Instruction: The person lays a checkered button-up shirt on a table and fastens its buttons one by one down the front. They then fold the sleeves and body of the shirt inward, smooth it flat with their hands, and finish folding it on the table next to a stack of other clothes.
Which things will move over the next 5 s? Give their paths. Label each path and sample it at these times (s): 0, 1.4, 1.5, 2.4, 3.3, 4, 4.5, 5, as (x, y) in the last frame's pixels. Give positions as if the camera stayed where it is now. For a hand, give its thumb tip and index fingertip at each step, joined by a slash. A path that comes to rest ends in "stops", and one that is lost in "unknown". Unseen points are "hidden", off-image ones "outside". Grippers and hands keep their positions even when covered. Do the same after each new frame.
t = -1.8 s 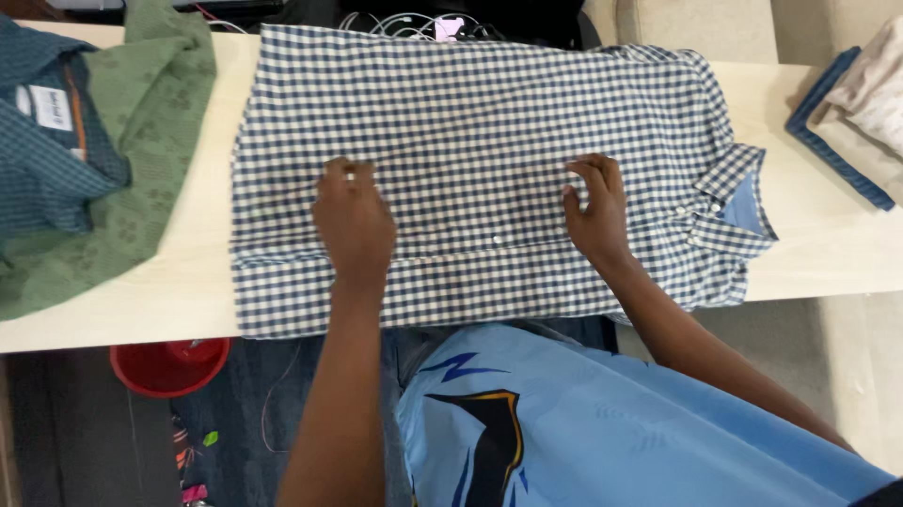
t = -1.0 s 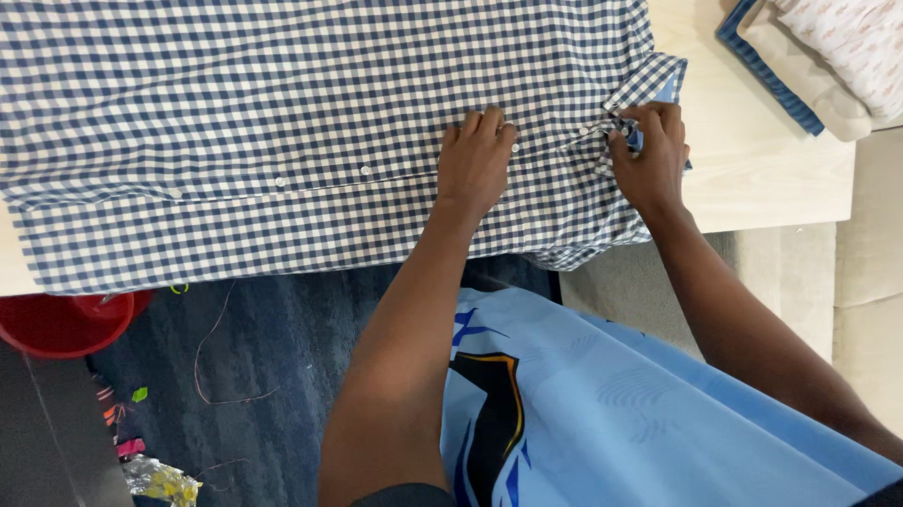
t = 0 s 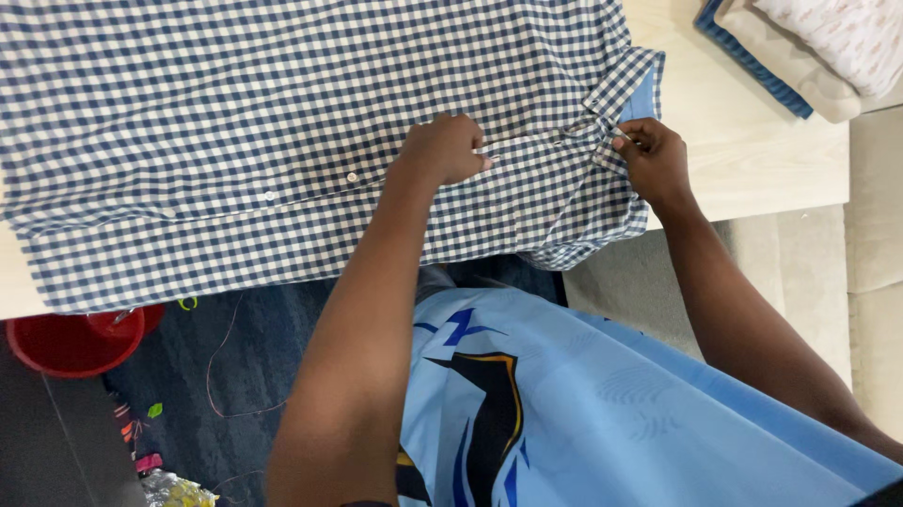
blue and white checkered button-up shirt: (325, 120) (401, 87) (403, 85) (389, 71) (384, 64) (386, 84) (320, 74) (319, 73)
left hand: (490, 166)/(477, 154) (370, 150)/(354, 150) (343, 187)/(330, 167) (141, 168)/(146, 171) (181, 147)/(173, 117) (455, 157)/(465, 139) (562, 113)/(566, 71) (579, 93)/(583, 65)
right hand: (615, 142)/(619, 130) (393, 172)/(395, 150) (391, 161)/(397, 149) (398, 137)/(404, 125) (393, 125)/(403, 89) (590, 106)/(605, 90) (606, 95)/(616, 84) (617, 76)/(623, 81)

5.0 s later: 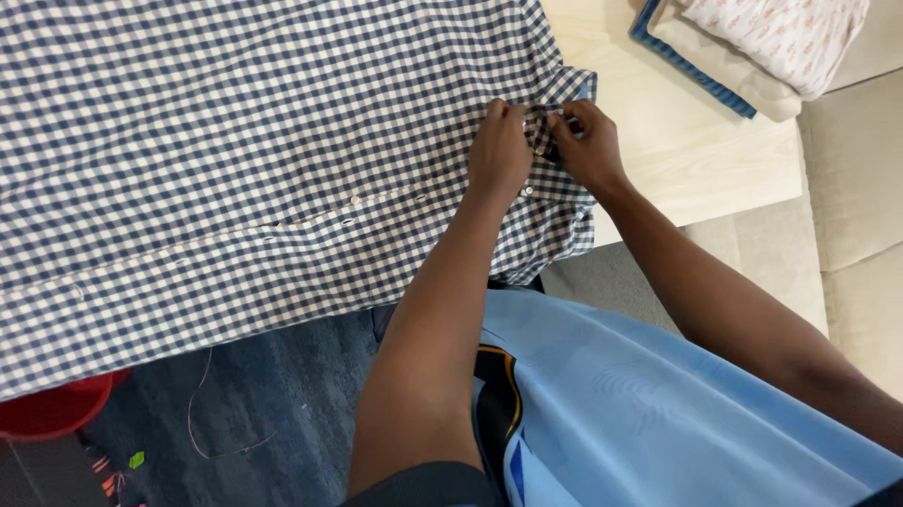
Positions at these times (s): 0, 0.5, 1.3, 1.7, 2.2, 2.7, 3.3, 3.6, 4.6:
blue and white checkered button-up shirt: (247, 148) (245, 154) (238, 161) (240, 154) (238, 158) (237, 157) (239, 157) (248, 156) (316, 148)
left hand: (517, 137)/(517, 110) (530, 126)/(522, 126) (518, 130)/(520, 131) (525, 116)/(517, 131) (514, 129)/(492, 116) (517, 126)/(503, 113) (521, 129)/(513, 113) (514, 121)/(516, 108) (557, 87)/(535, 14)
right hand: (551, 119)/(558, 122) (535, 122)/(539, 122) (529, 131)/(533, 132) (532, 133)/(527, 130) (526, 134)/(525, 134) (527, 131)/(526, 131) (536, 112)/(566, 99) (564, 87)/(573, 100) (594, 98)/(594, 108)

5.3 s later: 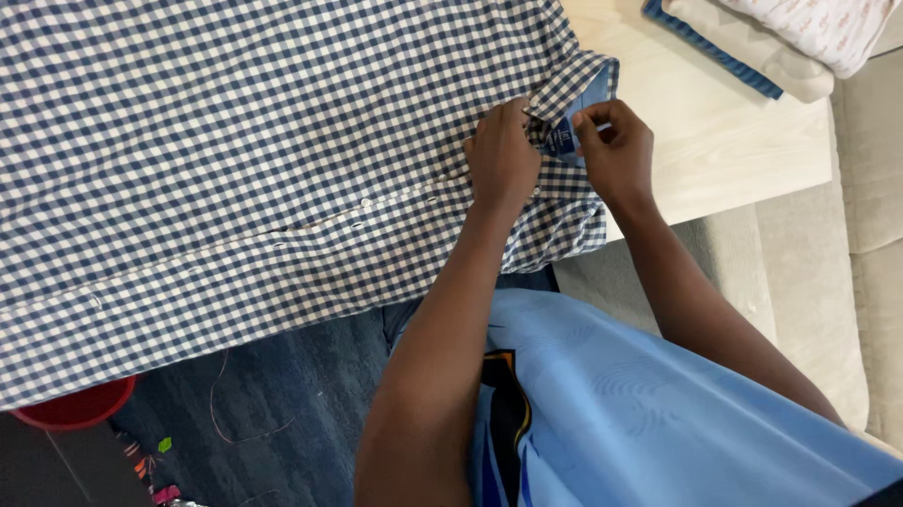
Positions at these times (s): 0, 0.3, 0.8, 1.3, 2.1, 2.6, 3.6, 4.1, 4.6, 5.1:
blue and white checkered button-up shirt: (254, 158) (254, 155) (243, 150) (248, 159) (245, 155) (237, 164) (229, 176) (238, 168) stops
left hand: (522, 139)/(522, 103) (519, 139)/(527, 120) (519, 155)/(541, 115) (512, 117)/(516, 124) (531, 132)/(528, 125) (543, 134)/(544, 131) (548, 140)/(549, 136) (543, 141)/(545, 140) (556, 155)/(551, 140) (542, 149)/(551, 135)
right hand: (576, 117)/(581, 124) (571, 137)/(576, 131) (564, 156)/(563, 146) (538, 156)/(548, 152) (548, 171)/(556, 162) (547, 155)/(552, 147) (553, 173)/(554, 158) (547, 158)/(555, 153) (553, 149)/(557, 147) (553, 141)/(555, 156)

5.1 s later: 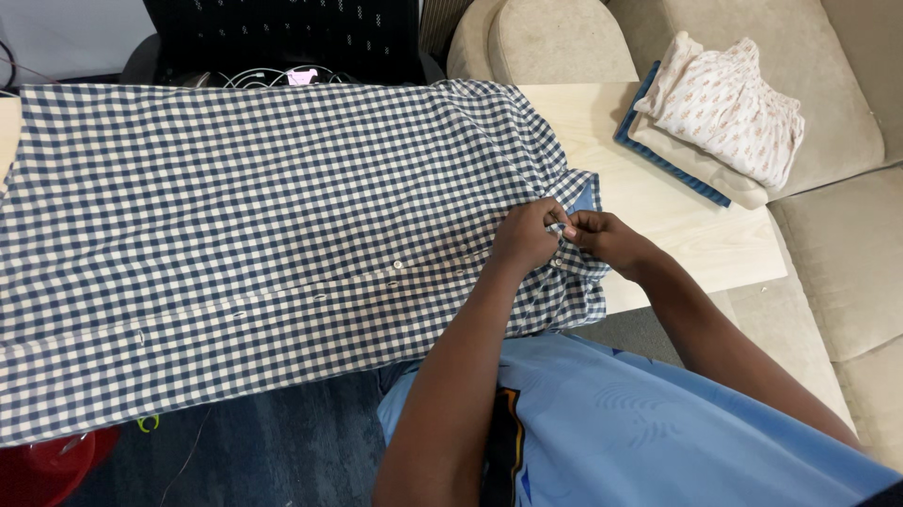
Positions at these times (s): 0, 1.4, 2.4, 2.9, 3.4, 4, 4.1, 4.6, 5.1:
blue and white checkered button-up shirt: (295, 239) (305, 237) (309, 239) (308, 242) (302, 222) (304, 228) (307, 223) (307, 211) (316, 207)
left hand: (554, 235)/(562, 223) (561, 222)/(560, 205) (507, 216)/(507, 225) (510, 242)/(513, 242) (526, 227)/(531, 205) (517, 230)/(517, 224) (516, 234)/(515, 229) (513, 223)/(514, 222) (507, 228)/(516, 223)
right hand: (563, 229)/(564, 241) (557, 235)/(561, 218) (531, 253)/(529, 242) (533, 258)/(534, 249) (547, 262)/(541, 251) (536, 254)/(532, 244) (534, 249)/(529, 241) (525, 238)/(522, 230) (522, 235)/(520, 228)

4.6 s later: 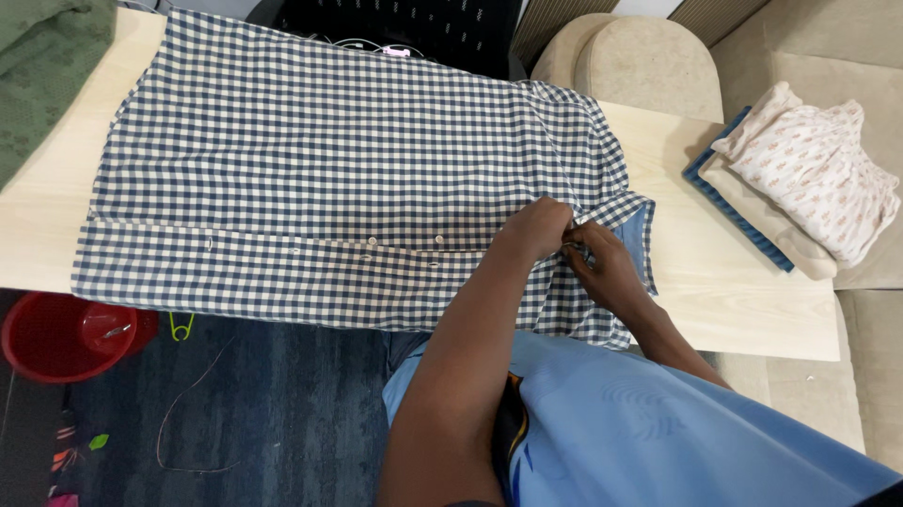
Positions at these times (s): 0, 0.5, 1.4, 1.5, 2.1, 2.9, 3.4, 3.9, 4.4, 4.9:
blue and white checkered button-up shirt: (364, 186) (372, 184) (369, 182) (369, 182) (370, 179) (372, 177) (372, 177) (377, 179) (352, 190) (380, 210)
left hand: (558, 235)/(559, 234) (551, 239)/(561, 237) (561, 243)/(562, 230) (565, 240)/(562, 227) (559, 231)/(558, 214) (557, 236)/(560, 230) (554, 236)/(560, 224) (565, 237)/(561, 231) (554, 236)/(552, 229) (554, 269)/(535, 255)
right hand: (568, 251)/(567, 243) (566, 248)/(565, 241) (568, 239)/(567, 241) (567, 237)/(567, 239) (568, 238)/(566, 241) (570, 243)/(564, 249) (569, 237)/(565, 247) (566, 238)/(562, 242) (577, 243)/(585, 227) (581, 256)/(598, 228)

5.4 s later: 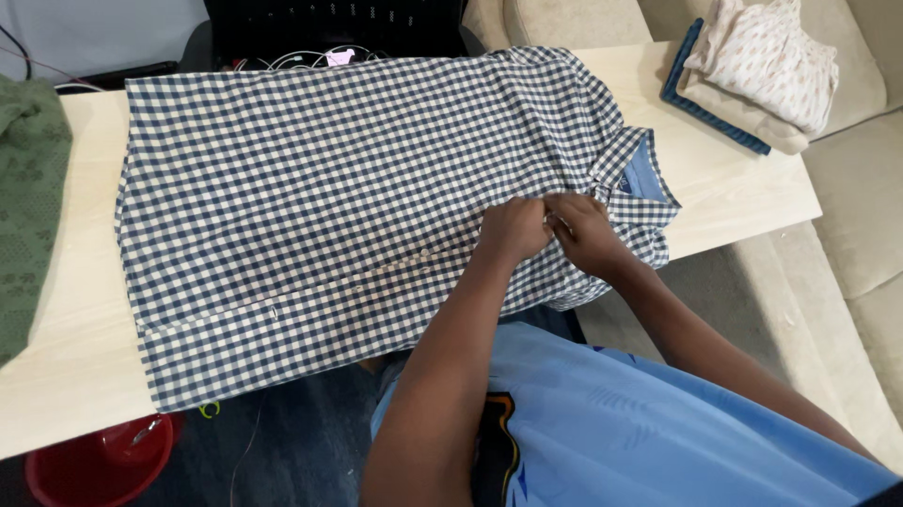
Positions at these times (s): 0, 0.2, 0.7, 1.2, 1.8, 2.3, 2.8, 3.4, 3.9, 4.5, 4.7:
left hand: (549, 227)/(534, 227) (536, 216)/(531, 223) (520, 242)/(526, 239) (528, 221)/(527, 217) (544, 206)/(541, 211) (541, 216)/(543, 218) (563, 226)/(550, 212) (541, 212)/(538, 200) (536, 204)/(523, 193) (526, 209)/(525, 208) (528, 225)/(514, 226)
right hand: (557, 220)/(548, 197) (550, 234)/(546, 222) (549, 242)/(550, 234) (550, 238)/(552, 230) (552, 225)/(555, 218) (555, 221)/(552, 214) (559, 212)/(557, 212) (549, 202)/(552, 213) (539, 200)/(539, 215) (557, 201)/(559, 199) (566, 201)/(566, 198)

